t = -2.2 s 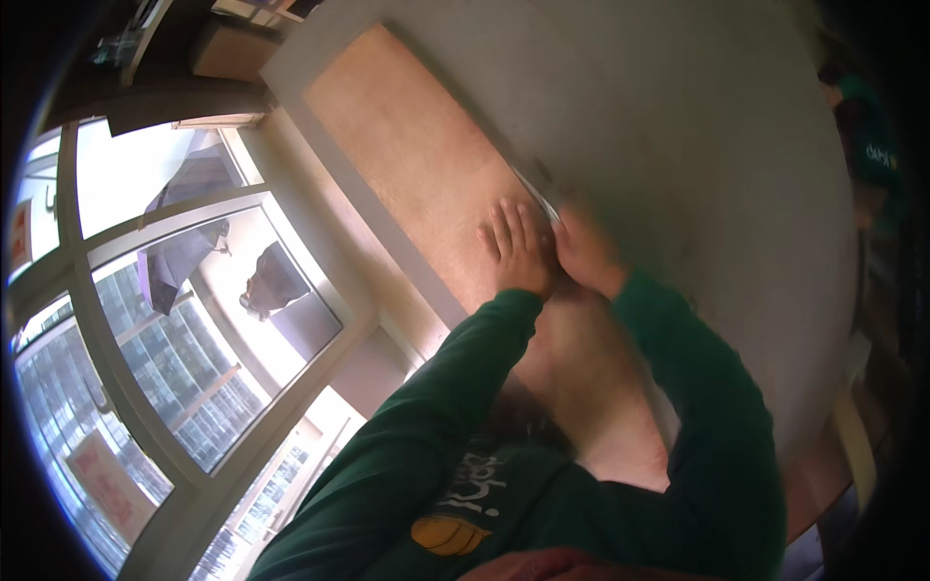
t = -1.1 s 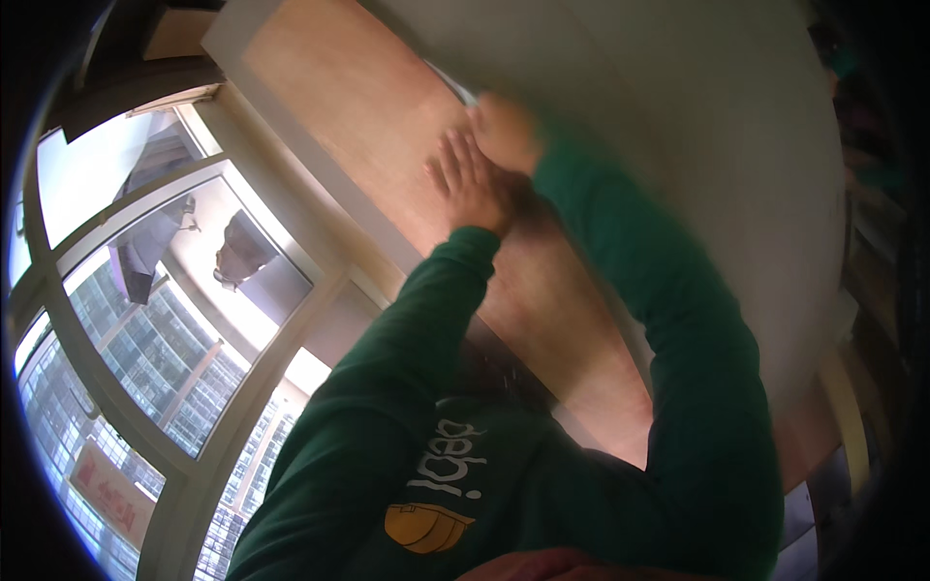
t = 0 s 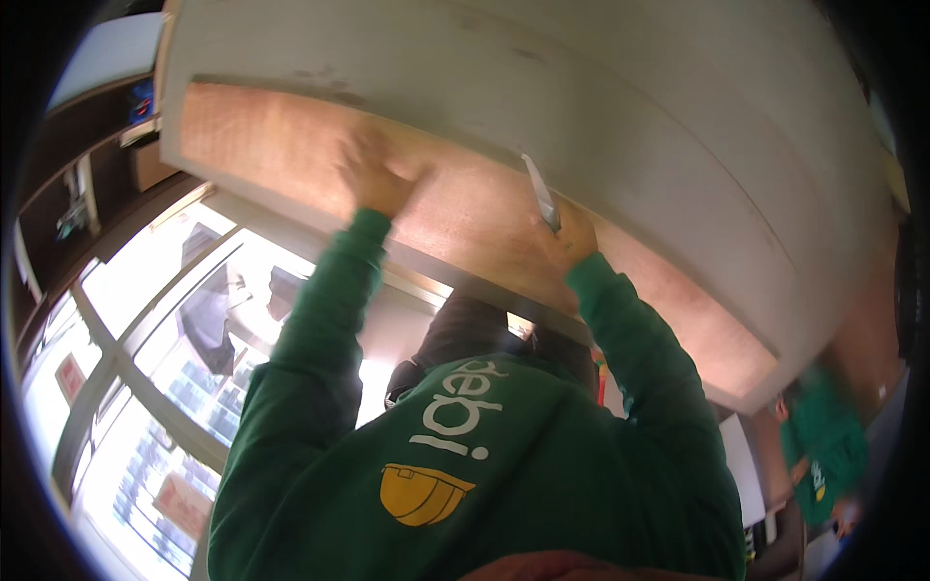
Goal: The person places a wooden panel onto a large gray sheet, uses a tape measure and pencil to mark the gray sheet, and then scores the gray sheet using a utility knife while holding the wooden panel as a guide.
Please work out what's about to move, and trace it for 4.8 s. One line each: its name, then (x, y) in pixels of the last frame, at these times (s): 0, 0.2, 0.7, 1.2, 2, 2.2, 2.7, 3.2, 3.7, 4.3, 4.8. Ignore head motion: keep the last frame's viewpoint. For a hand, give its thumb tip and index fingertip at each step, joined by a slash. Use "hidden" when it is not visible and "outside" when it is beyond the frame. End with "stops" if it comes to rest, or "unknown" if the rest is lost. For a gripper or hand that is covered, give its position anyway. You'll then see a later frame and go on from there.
silver utility knife: (543, 200) (533, 200) (383, 105) (426, 129) (409, 123) (398, 114) (690, 277) (379, 111) (362, 99) (667, 251) (459, 140)
left hand: (421, 160)/(358, 128) (489, 200)/(398, 153) (492, 199)/(399, 155) (492, 199)/(396, 154) (492, 200)/(398, 154) (495, 197)/(400, 151) (490, 196)/(401, 151) (491, 198)/(397, 154) (496, 194)/(401, 145) (487, 194)/(397, 150) unknown
right hand: (533, 217)/(544, 195) (529, 217)/(538, 203) (396, 109)/(395, 105) (442, 141)/(441, 139) (425, 125)/(423, 122) (420, 125)/(420, 123) (696, 280)/(689, 261) (392, 116)/(391, 113) (381, 118)/(378, 113) (672, 253)/(661, 232) (480, 152)/(479, 152)

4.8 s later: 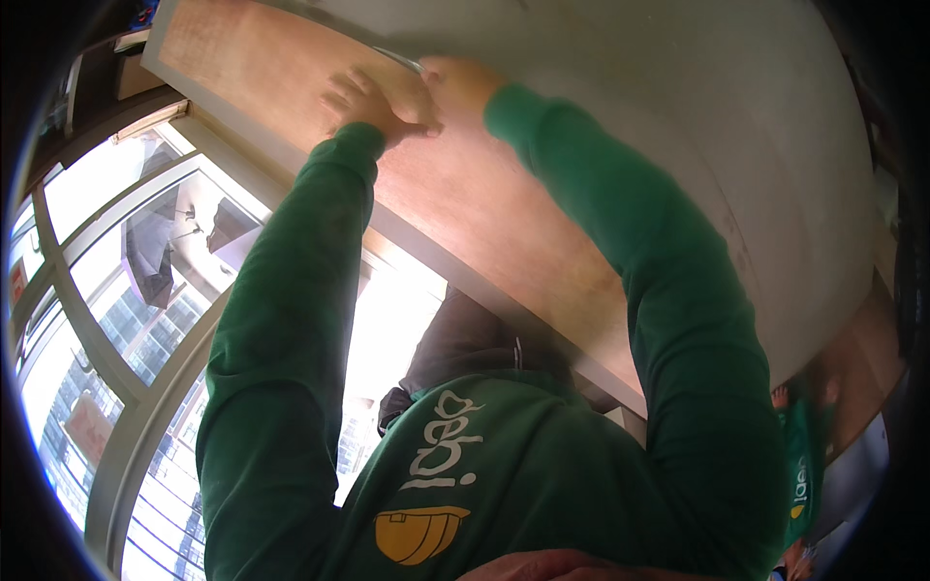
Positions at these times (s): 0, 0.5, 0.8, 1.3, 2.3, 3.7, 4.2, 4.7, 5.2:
silver utility knife: (411, 65) (640, 269) (647, 284) (622, 275) (589, 209) (554, 180) (651, 289) (674, 297) (535, 149)
right hand: (429, 80)/(429, 82) (647, 288)/(645, 265) (640, 309)/(648, 284) (607, 294)/(610, 283) (596, 227)/(590, 220) (569, 192)/(561, 182) (659, 302)/(655, 293) (679, 308)/(677, 304) (545, 166)/(540, 159)

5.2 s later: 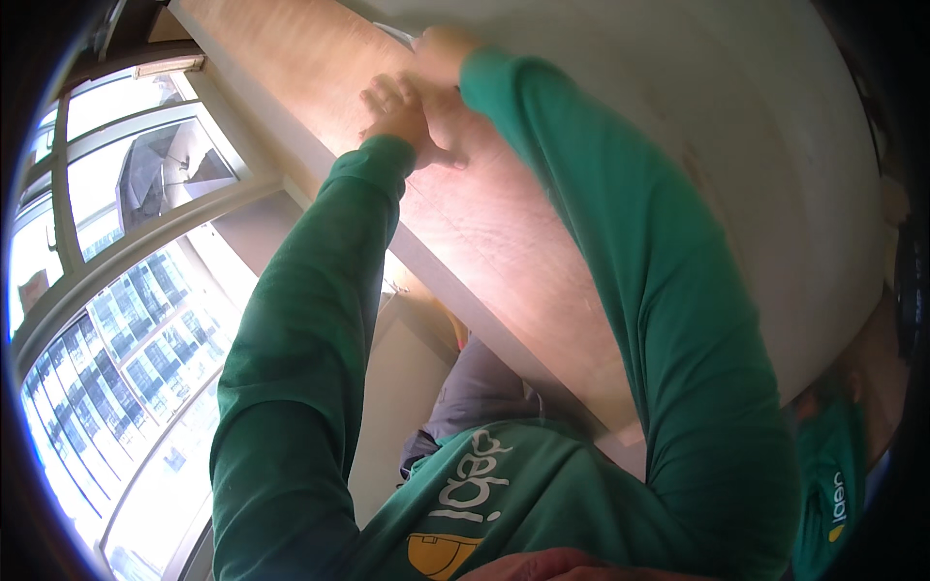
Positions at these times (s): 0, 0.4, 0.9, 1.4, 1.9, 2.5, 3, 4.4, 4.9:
silver utility knife: (405, 39) (542, 166) (666, 348) (675, 352) (591, 232) (584, 230) (678, 364) (692, 394) (635, 295)
left hand: (460, 166)/(397, 76) (454, 163)/(396, 77) (448, 157)/(399, 72) (501, 206)/(470, 119) (559, 273)/(517, 176) (558, 270)/(515, 175) (560, 269)/(522, 177) (550, 260)/(513, 170) (547, 259)/(509, 168)
right hand: (412, 51)/(419, 55) (436, 90)/(444, 91) (671, 357)/(677, 360) (685, 351)/(664, 357) (607, 251)/(599, 244) (600, 260)/(593, 248) (687, 376)/(686, 364) (696, 401)/(696, 397) (646, 317)/(641, 302)

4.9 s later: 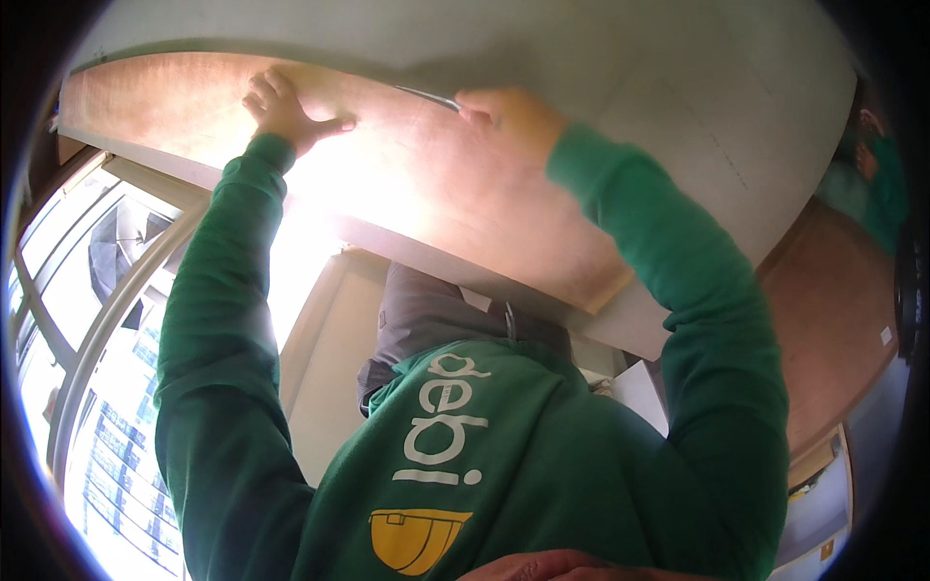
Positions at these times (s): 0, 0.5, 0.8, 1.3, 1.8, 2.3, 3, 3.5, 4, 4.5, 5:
silver utility knife: (448, 105) (612, 198) (566, 147) (314, 56) (574, 174) (497, 126) (601, 193) (580, 175) (605, 190) (504, 202) (406, 133)
left hand: (346, 125)/(266, 73) (345, 124)/(268, 72) (346, 127)/(267, 75) (353, 123)/(270, 73) (347, 126)/(271, 74) (343, 122)/(269, 72) (343, 120)/(268, 68) (344, 123)/(267, 72) (340, 124)/(263, 73) (344, 124)/(270, 65) (358, 170)/(370, 113)
right hand: (474, 122)/(470, 112) (626, 212)/(620, 196) (588, 160)/(576, 147) (331, 66)/(331, 69) (586, 184)/(574, 163) (528, 143)/(524, 136) (616, 207)/(607, 189) (601, 188)/(593, 170) (618, 203)/(612, 184) (494, 205)/(502, 192) (375, 137)/(392, 142)

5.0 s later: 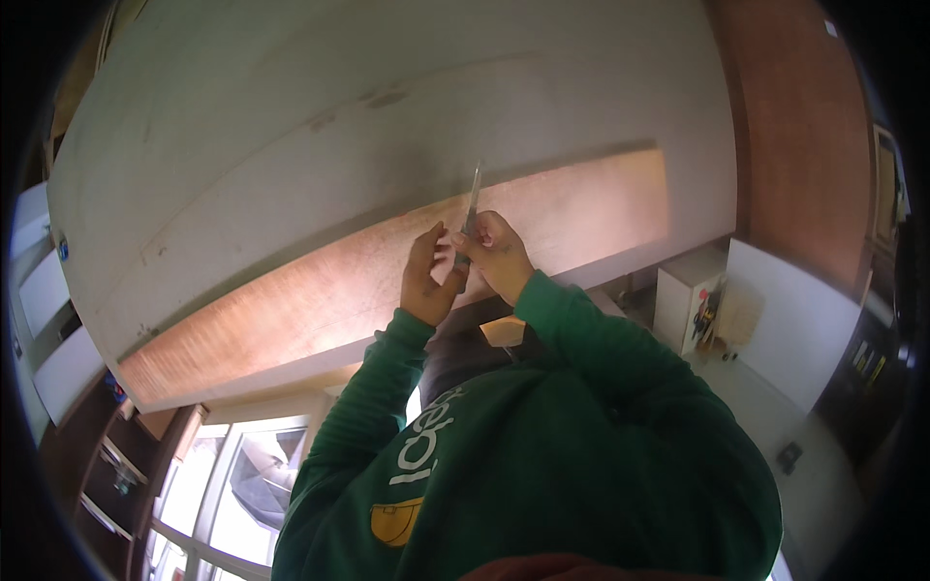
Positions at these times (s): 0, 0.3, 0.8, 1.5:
silver utility knife: (469, 221) (449, 219) (435, 218) (517, 168)
left hand: (458, 267)/(435, 227) (456, 254)/(451, 238) (436, 234)/(428, 235) (513, 173)/(490, 172)
right hand: (455, 237)/(465, 233) (452, 235)/(471, 210) (526, 214)/(596, 184) unknown

